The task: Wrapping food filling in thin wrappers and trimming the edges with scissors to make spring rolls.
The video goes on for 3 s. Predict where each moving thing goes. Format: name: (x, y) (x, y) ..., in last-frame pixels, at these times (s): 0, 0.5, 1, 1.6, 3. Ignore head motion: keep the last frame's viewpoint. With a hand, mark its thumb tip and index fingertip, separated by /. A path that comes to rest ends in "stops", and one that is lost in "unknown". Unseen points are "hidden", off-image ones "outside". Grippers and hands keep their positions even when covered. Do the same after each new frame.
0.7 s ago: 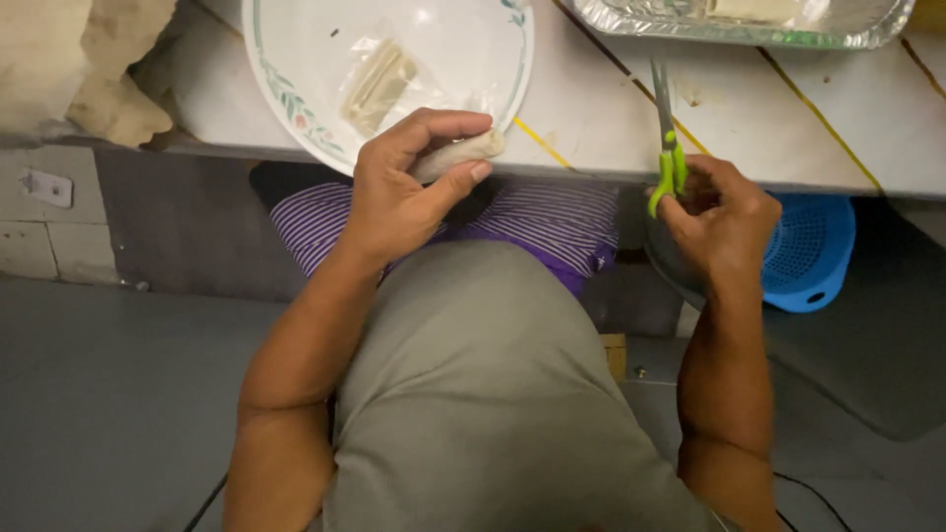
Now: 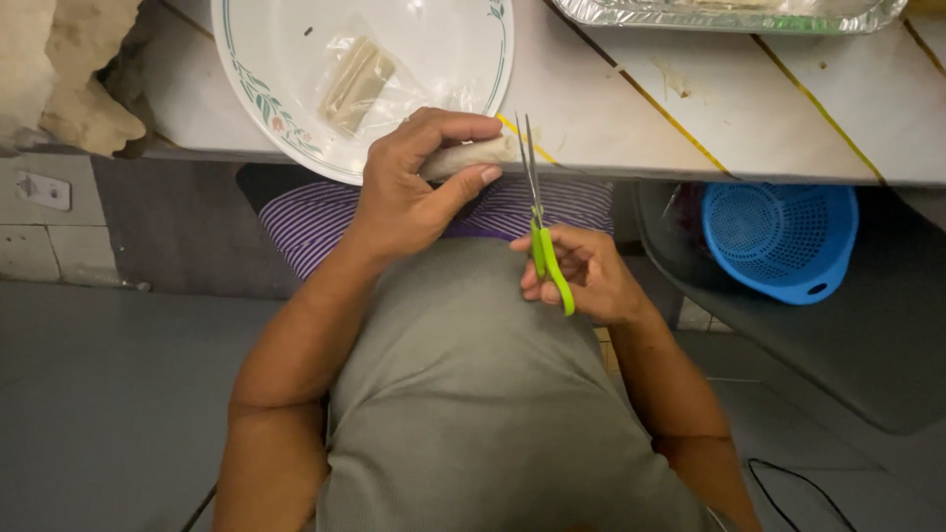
green-handled scissors: (538, 225) (534, 223) (532, 220) (541, 215) (541, 201)
white spring roll: (467, 155) (480, 158) (483, 157) (496, 146) (506, 128)
left hand: (499, 167)/(497, 126) (510, 167)/(512, 141) (511, 166)/(514, 140) (522, 157)/(524, 127) (529, 136)/(534, 107)
right hand: (537, 297)/(517, 246) (531, 299)/(513, 248) (523, 289)/(511, 241) (529, 279)/(519, 236) (527, 269)/(518, 230)

